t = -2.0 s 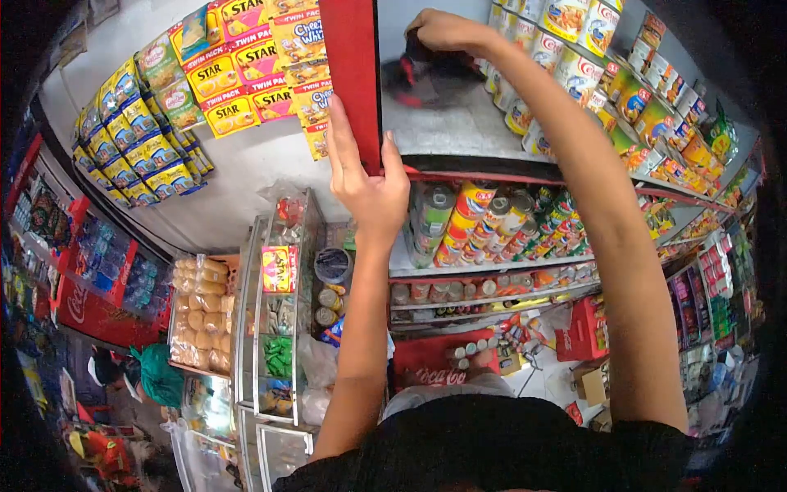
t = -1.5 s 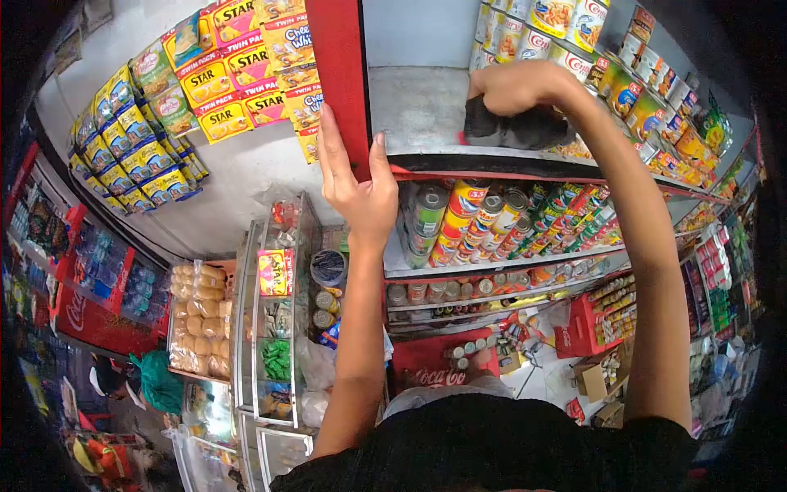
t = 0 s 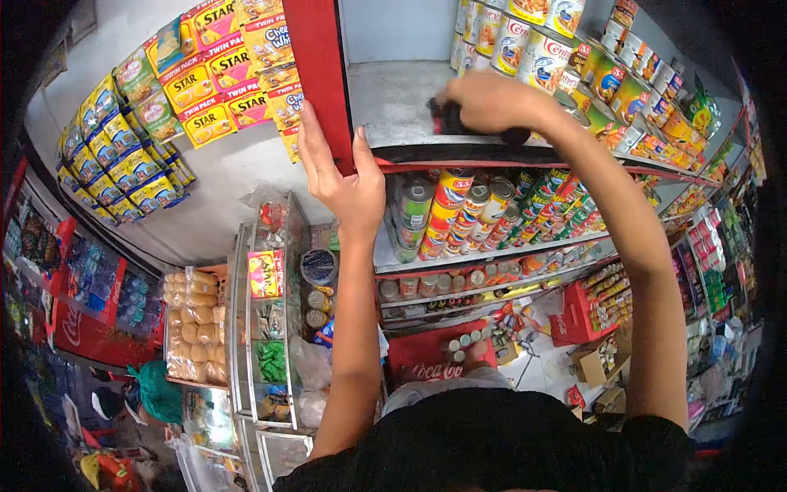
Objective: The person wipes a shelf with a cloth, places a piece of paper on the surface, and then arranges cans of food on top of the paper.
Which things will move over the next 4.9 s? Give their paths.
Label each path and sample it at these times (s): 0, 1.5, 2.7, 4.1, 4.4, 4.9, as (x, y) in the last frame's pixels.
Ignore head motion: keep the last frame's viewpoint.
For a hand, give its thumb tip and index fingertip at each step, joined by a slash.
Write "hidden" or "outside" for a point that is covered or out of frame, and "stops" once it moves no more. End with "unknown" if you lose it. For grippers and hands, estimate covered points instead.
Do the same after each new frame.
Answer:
dark cloth: (473, 121) (404, 77) (370, 69) (559, 314) (561, 333) (551, 310)
left hand: (359, 133)/(305, 103) (356, 133)/(308, 108) (355, 131)/(332, 106) (473, 214)/(494, 205) (551, 279)/(559, 272) (548, 292)/(543, 300)
right hand: (471, 107)/(442, 104) (414, 78)/(381, 65) (393, 77)/(370, 71) (568, 311)/(566, 304) (567, 331)/(566, 335) (557, 315)/(551, 316)

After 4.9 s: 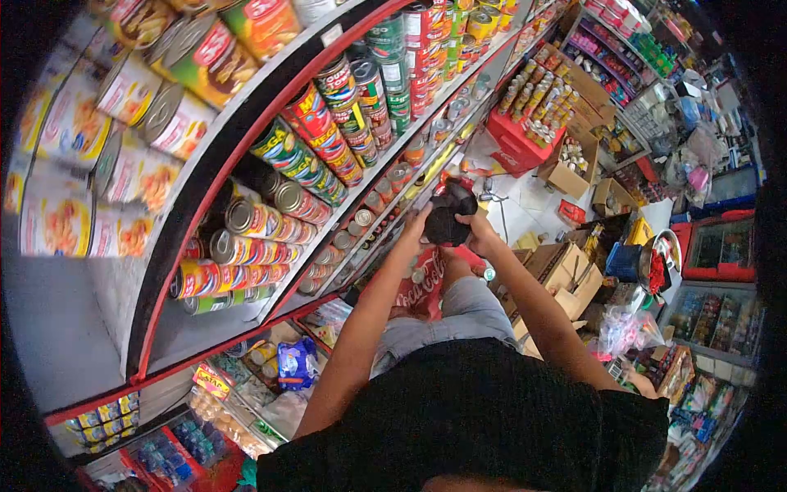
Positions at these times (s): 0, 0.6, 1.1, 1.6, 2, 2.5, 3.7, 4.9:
dark cloth: (449, 214) (415, 156) (418, 157) hidden hidden hidden hidden hidden
sheet of lined paper with handwriting: hidden hidden hidden (479, 152) (456, 172) (387, 201) (388, 288) (161, 407)
left hand: (428, 203)/(434, 209) (403, 156)/(400, 152) (402, 157)/(392, 158) (463, 160)/(452, 150) (416, 187)/(415, 184) (327, 208)/(348, 190) (283, 286)/(279, 274) (155, 410)/(124, 398)
right hand: (460, 215)/(456, 216) (446, 119)/(445, 125) (452, 109)/(450, 112) (466, 191)/(469, 183) (439, 221)/(446, 212) (489, 228)/(476, 214) (432, 207)/(426, 194) (183, 412)/(103, 358)

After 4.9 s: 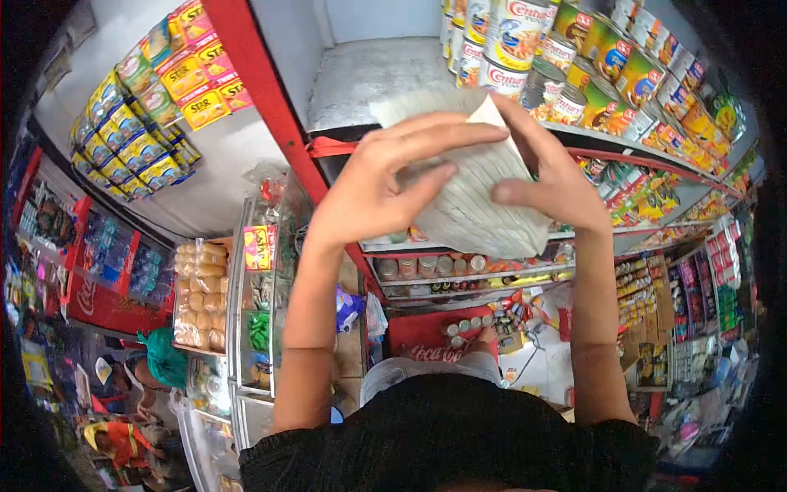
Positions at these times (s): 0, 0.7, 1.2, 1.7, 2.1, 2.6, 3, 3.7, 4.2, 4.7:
sheet of lined paper with handwriting: (473, 178) (400, 85) (404, 79) (412, 55) (362, 36) (364, 53) stops
left hand: (451, 172)/(481, 130) (305, 21)/outside (247, 20)/outside (327, 43)/outside (394, 56)/(386, 45) (412, 75)/(402, 65) (415, 92)/(413, 74) (407, 77)/(406, 71) (394, 98)/(387, 80) (354, 93)/(369, 82)
right hand: (485, 204)/(481, 101) outside (389, 24)/(354, 26) outside outside (377, 17)/(373, 11) outside (452, 75)/(433, 56) (445, 73)/(446, 66) (428, 89)/(416, 60)

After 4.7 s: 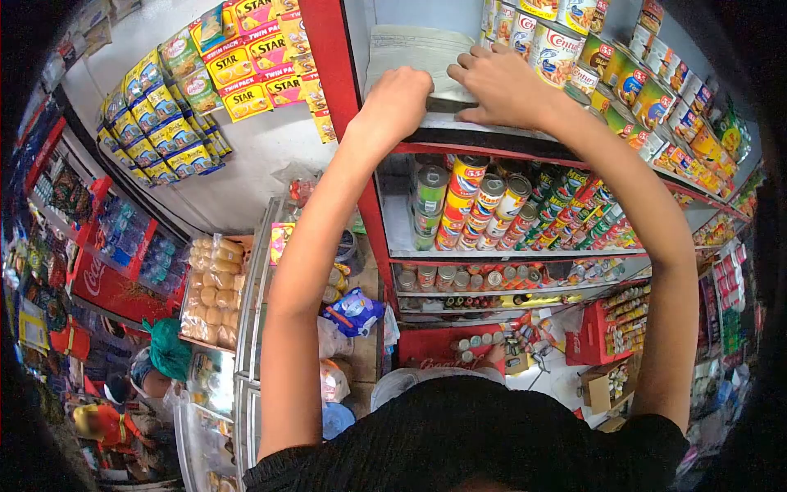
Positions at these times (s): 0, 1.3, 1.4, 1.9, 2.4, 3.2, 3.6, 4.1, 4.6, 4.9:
sheet of lined paper with handwriting: (424, 64) (426, 77) (426, 76) (428, 75) (427, 78) (432, 78) (437, 82) (432, 86) (435, 87) (438, 87)
left hand: (409, 100)/(422, 92) (394, 122)/(395, 120) (393, 115)/(396, 114) (420, 102)/(424, 100) (478, 85)/(475, 74) (468, 87)/(475, 85) (474, 78)/(475, 75) (451, 70)/(475, 62) (410, 63)/(407, 62) (418, 65)/(403, 60)
right hand: (474, 103)/(466, 77) (501, 119)/(482, 116) (496, 113)/(475, 112) (478, 99)/(477, 99) (461, 118)/(480, 126) stops

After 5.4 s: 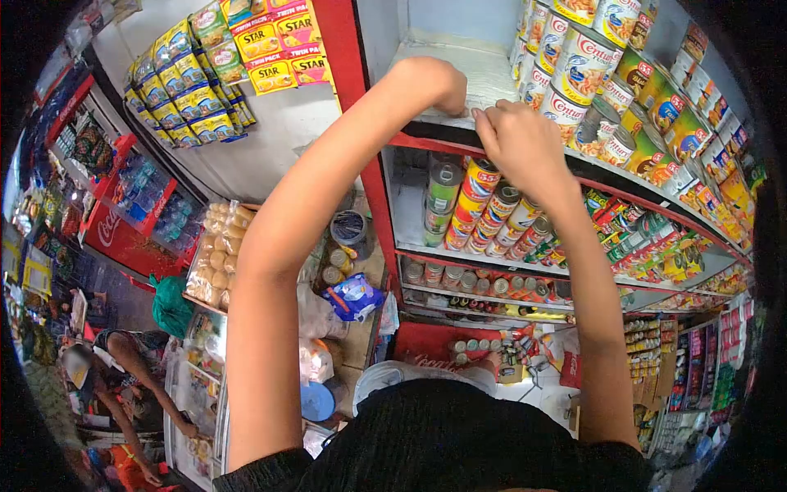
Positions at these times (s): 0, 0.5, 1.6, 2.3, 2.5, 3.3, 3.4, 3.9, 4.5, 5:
sheet of lined paper with handwriting: (457, 71) (454, 71) (455, 70) (453, 87) (451, 87) (447, 91) (445, 95) (449, 83) (444, 78) (444, 78)
left hand: (461, 112)/(440, 98) (454, 111)/(440, 108) (447, 108)/(429, 99) (463, 118)/(447, 119) (460, 118)/(447, 119) (459, 116)/(445, 120) (458, 117)/(445, 121) (458, 115)/(447, 119) (458, 107)/(444, 114) (474, 110)/(460, 115)
right hand: (481, 112)/(498, 125) (474, 109)/(496, 120) (461, 105)/(485, 110) (429, 51)/(420, 55) (427, 48)/(419, 46) (410, 66)/(407, 67) (410, 79)/(401, 81) (490, 112)/(491, 113) stops

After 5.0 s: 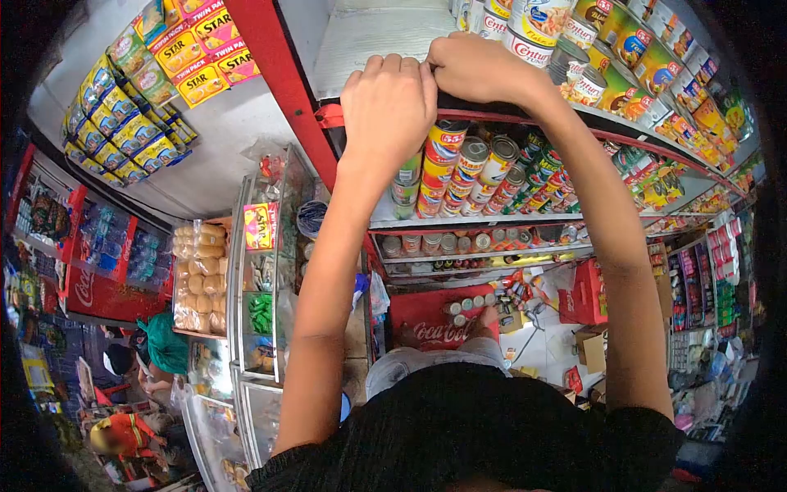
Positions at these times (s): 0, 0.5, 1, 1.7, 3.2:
left hand: (426, 69)/(410, 78) (434, 72)/(418, 79) (436, 74)/(419, 81) (482, 92)/(480, 88) (665, 137)/(664, 133)
right hand: (441, 71)/(446, 70) (443, 74)/(451, 79) (448, 73)/(457, 81) (514, 135)/(508, 111) (688, 170)/(697, 159)

